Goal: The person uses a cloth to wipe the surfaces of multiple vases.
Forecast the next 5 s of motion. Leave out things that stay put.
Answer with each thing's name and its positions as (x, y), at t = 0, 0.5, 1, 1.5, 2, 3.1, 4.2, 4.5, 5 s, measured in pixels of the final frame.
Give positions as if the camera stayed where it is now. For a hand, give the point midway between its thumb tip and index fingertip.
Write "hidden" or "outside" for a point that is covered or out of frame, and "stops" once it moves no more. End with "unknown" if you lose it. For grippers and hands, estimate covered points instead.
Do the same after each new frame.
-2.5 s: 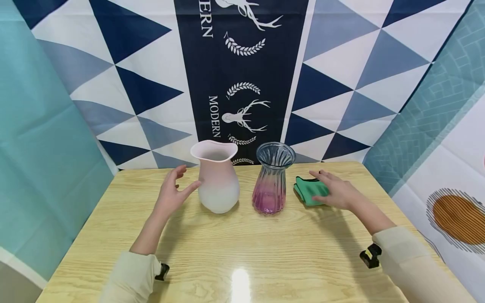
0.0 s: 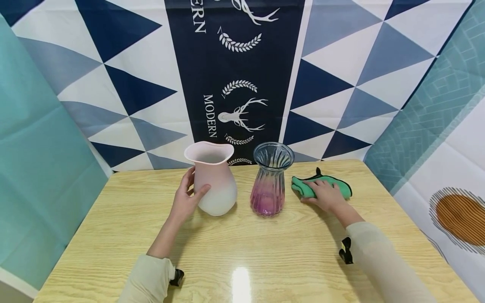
green cleaning cloth: (321, 188) (315, 186) (316, 185) (315, 184) (312, 186) (285, 205) (248, 204) (241, 197) (235, 189)
right hand: (311, 189) (316, 176) (319, 170) (319, 168) (317, 171) (291, 189) (257, 184) (251, 177) (246, 171)

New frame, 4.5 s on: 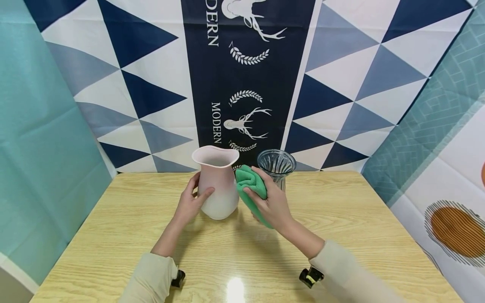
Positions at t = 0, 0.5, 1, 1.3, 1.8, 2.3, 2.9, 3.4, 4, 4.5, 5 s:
green cleaning cloth: (252, 190) (244, 185) (236, 185) (236, 186) (246, 183) (238, 184) (241, 195) (244, 206) (243, 190) (238, 188) (240, 195)
right hand: (256, 179) (250, 174) (238, 178) (238, 179) (248, 173) (241, 173) (242, 184) (246, 195) (246, 179) (240, 176) (242, 184)

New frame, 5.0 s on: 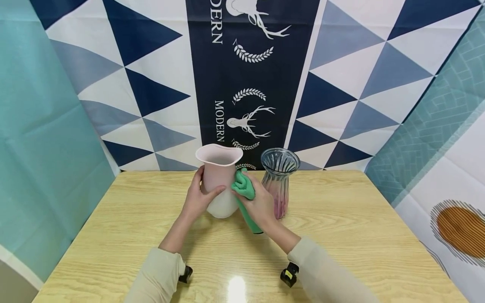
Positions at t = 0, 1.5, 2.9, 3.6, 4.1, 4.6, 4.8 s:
green cleaning cloth: (244, 194) (246, 183) (249, 203) (247, 183) (244, 184) (247, 195) (248, 199)
right hand: (246, 182) (247, 172) (250, 193) (249, 174) (246, 173) (249, 185) (250, 189)

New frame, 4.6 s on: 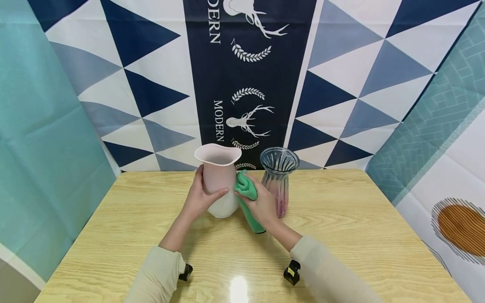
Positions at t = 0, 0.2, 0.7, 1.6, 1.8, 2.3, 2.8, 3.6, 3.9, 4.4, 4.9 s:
green cleaning cloth: (246, 194) (247, 198) (249, 194) (242, 184) (243, 186) (247, 197) (249, 204) (251, 196) (249, 186) (243, 183) (244, 186)
right hand: (248, 184) (249, 188) (250, 184) (244, 173) (245, 176) (248, 186) (250, 194) (254, 186) (252, 175) (245, 171) (245, 175)

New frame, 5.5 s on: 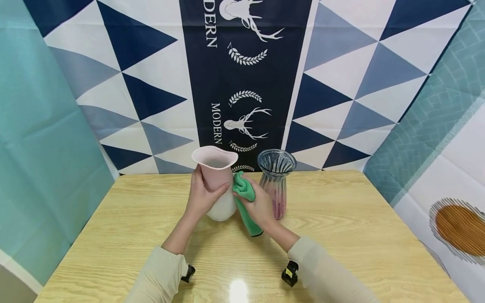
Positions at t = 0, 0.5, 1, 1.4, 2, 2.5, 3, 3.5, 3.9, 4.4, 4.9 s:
green cleaning cloth: (244, 196) (246, 204) (246, 199) (244, 187) (240, 184) (242, 188) (244, 197) (245, 205) (246, 206) (248, 189) (241, 185)
right hand: (246, 185) (248, 193) (248, 188) (246, 176) (242, 172) (242, 176) (245, 185) (247, 193) (248, 194) (250, 175) (242, 172)

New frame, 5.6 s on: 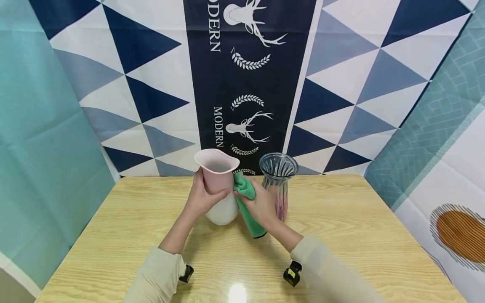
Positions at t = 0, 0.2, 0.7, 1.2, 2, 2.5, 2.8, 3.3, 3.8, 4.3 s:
green cleaning cloth: (245, 197) (246, 201) (248, 207) (248, 212) (248, 198) (246, 187) (244, 187) (245, 191) (247, 199) (249, 206)
right hand: (245, 184) (247, 188) (249, 195) (249, 199) (251, 186) (248, 175) (245, 176) (246, 180) (247, 187) (250, 195)

